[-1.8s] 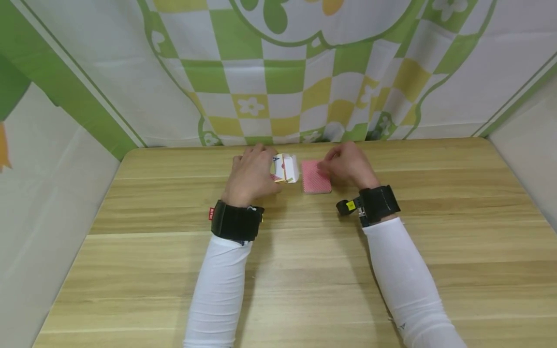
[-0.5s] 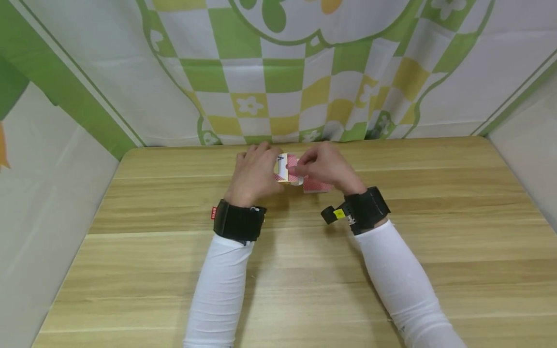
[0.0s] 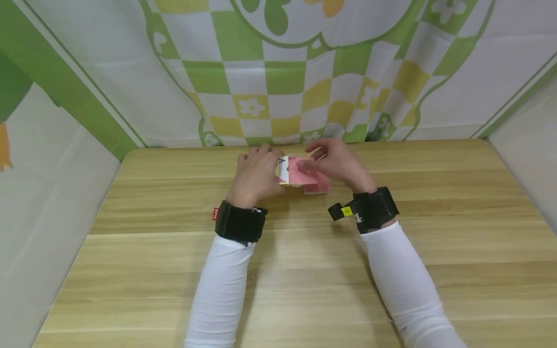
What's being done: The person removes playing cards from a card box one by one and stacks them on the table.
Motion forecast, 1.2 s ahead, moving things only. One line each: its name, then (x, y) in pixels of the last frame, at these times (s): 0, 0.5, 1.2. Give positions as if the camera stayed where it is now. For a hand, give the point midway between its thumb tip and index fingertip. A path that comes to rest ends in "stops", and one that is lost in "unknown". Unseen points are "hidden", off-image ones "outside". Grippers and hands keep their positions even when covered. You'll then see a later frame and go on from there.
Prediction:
red-backed playing card: (301, 171) (310, 176) (321, 165)
right hand: (297, 161) (296, 167) (316, 162)

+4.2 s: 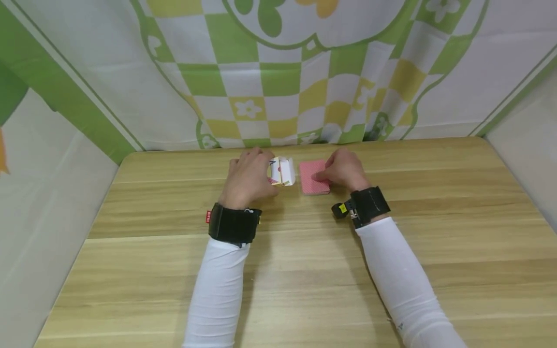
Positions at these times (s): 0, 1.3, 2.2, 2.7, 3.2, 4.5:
red-backed playing card: hidden hidden hidden (294, 174) (300, 173) (314, 166)
right hand: (312, 174) (288, 164) (283, 175) (289, 176) (301, 173) (308, 166)

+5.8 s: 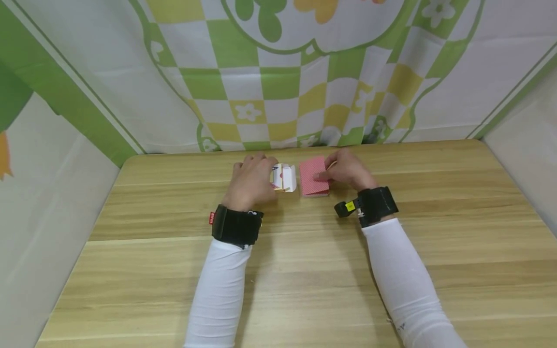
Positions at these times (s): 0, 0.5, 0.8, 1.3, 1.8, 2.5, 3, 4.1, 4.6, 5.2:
red-backed playing card: (314, 176) (314, 177) (313, 177) (314, 178) (314, 178) (314, 180) (315, 189) stops
right hand: (312, 175) (312, 175) (312, 175) (312, 177) (312, 177) (312, 177) (300, 166) (287, 180) (305, 174) (286, 181)

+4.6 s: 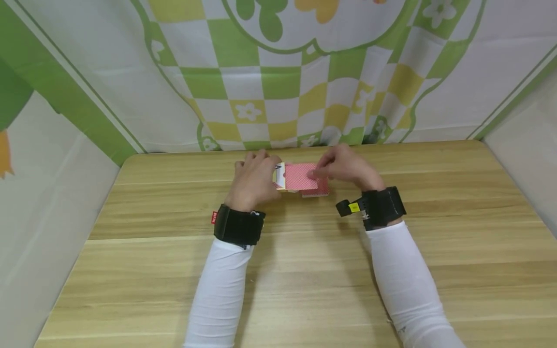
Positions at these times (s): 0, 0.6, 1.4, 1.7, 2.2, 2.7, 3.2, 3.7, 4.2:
red-backed playing card: (300, 177) (301, 178) (303, 181) (306, 180) (311, 172) (317, 168) (314, 173) (313, 176) (313, 178)
right hand: (305, 174) (286, 180) (295, 185) (302, 186) (306, 176) (310, 168) stops

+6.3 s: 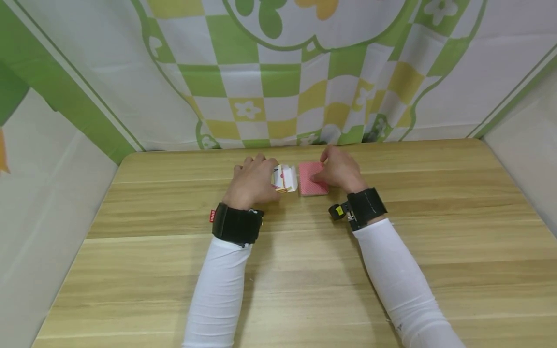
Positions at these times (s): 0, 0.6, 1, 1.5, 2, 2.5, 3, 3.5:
red-backed playing card: hidden hidden hidden (293, 174) (297, 174) (300, 178) (306, 183) (317, 163)
right hand: (309, 170) (288, 167) (284, 178) (289, 177) (294, 166) (287, 171) (295, 176) (317, 162)

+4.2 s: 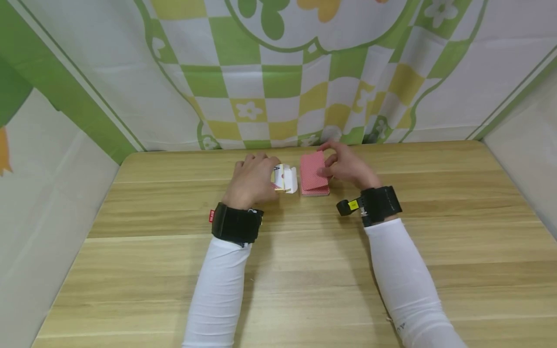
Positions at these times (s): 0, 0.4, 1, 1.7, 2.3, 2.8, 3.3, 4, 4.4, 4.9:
red-backed playing card: (314, 170) (314, 174) (313, 176) (313, 177) (313, 179) (316, 188) stops
right hand: (309, 162) (310, 166) (310, 167) (311, 170) (310, 169) (292, 170) (285, 180) (300, 176) (292, 176) (296, 183)

